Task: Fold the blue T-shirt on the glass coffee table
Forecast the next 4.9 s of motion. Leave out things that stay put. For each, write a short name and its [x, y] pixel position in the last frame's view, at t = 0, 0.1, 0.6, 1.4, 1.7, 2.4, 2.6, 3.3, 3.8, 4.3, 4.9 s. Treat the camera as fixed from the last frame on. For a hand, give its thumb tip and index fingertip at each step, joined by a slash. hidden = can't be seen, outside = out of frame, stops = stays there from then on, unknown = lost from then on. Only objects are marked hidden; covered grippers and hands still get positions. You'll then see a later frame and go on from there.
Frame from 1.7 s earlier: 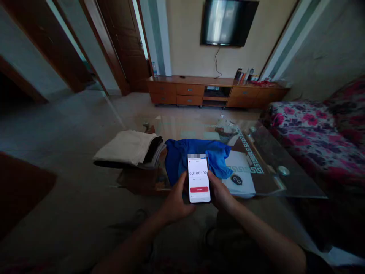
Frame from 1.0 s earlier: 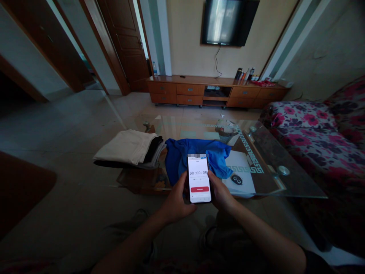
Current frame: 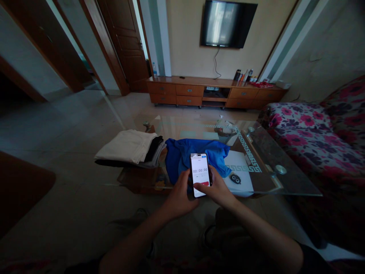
smartphone: [200, 175] [201, 175] [211, 176] [291, 226] [238, 204] [205, 189] [206, 190] [201, 200] [201, 199] [201, 199] [198, 197]
left hand: [198, 200]/[195, 171] [200, 200]/[196, 172] [199, 207]/[201, 179] [190, 192]/[194, 186] [209, 199]/[212, 196] [193, 174]/[199, 176] [193, 173]/[199, 175] [189, 173]/[196, 176] [189, 173]/[195, 177] [188, 173]/[193, 178] [185, 171]/[191, 177]
right hand: [196, 185]/[202, 166] [195, 186]/[202, 166] [206, 192]/[217, 167] [283, 238]/[306, 222] [239, 222]/[258, 195] [197, 203]/[216, 181] [196, 204]/[214, 181] [207, 196]/[206, 188] [215, 191]/[205, 187] [215, 191]/[205, 186] [201, 221]/[203, 187]

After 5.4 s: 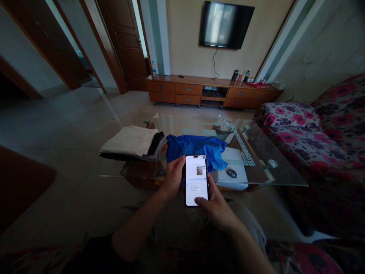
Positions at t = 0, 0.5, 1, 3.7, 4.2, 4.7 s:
stack of folded clothes: [133, 143] [133, 143] [133, 143] hidden [136, 133] [136, 133]
right hand: [197, 199]/[201, 172] [197, 194]/[201, 173] [198, 198]/[203, 173] [215, 153]/[217, 149] [215, 163]/[220, 156] [217, 158]/[217, 159]

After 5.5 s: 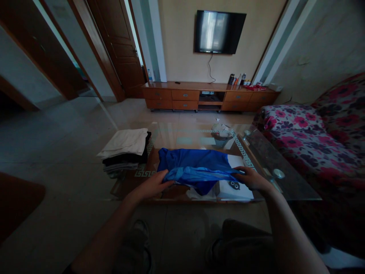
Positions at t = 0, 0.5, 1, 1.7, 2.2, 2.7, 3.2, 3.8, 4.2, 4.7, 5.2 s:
blue T-shirt: [197, 170] [188, 184] [193, 186] [198, 185] [200, 184] [199, 187] [185, 196] [194, 187] [187, 200] [182, 213] [195, 205]
left hand: [173, 182]/[170, 182] [173, 183]/[173, 180] [185, 202]/[188, 187] [171, 171]/[174, 170] [153, 177]/[159, 174] [149, 169]/[152, 162] [177, 197]/[178, 181] [172, 179]/[179, 173] [179, 194]/[180, 188] [179, 210]/[177, 206] [169, 212]/[176, 203]
right hand: [232, 175]/[231, 172] [218, 179]/[221, 173] unknown

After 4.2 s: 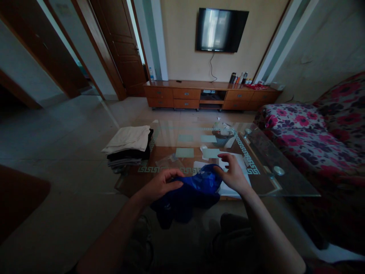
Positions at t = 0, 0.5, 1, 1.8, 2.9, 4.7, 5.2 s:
blue T-shirt: [190, 193] [185, 205] [198, 198] [204, 226] outside [213, 205] [212, 157]
left hand: [183, 185]/[183, 180] [182, 201]/[180, 198] [173, 200]/[179, 193] [157, 199]/[162, 177] [236, 273]/[210, 163] [112, 138]/[113, 136] [155, 99]/[155, 101]
right hand: [216, 168]/[219, 158] [195, 194]/[195, 197] [234, 169]/[239, 179] [303, 141]/[306, 147] [290, 212]/[263, 216] [347, 170]/[315, 159] [286, 100]/[292, 96]

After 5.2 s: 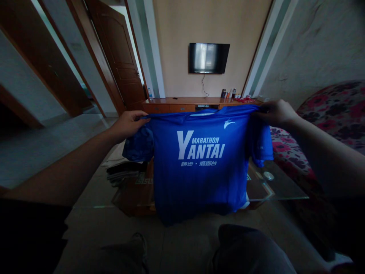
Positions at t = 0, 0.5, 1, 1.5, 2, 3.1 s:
blue T-shirt: [200, 164] [199, 167] [196, 175] [195, 173] [194, 172] [194, 170]
left hand: [151, 119]/[151, 120] [172, 132]/[172, 134] [172, 143]/[169, 144] [181, 148]/[184, 146] [181, 144]/[180, 139] [157, 159]/[154, 157]
right hand: [253, 115]/[258, 111] [228, 134]/[229, 133] [217, 142]/[217, 142] [204, 145]/[203, 142] [204, 142]/[205, 139] [205, 163]/[205, 160]

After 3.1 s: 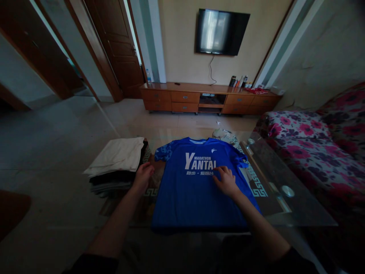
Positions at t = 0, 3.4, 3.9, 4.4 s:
left hand: [154, 166]/[152, 163] [156, 156]/[155, 153] [159, 155]/[155, 153] [161, 155]/[155, 152]
right hand: [215, 176]/[215, 170] [247, 164]/[251, 164] [216, 174]/[217, 168] [217, 175]/[217, 167]

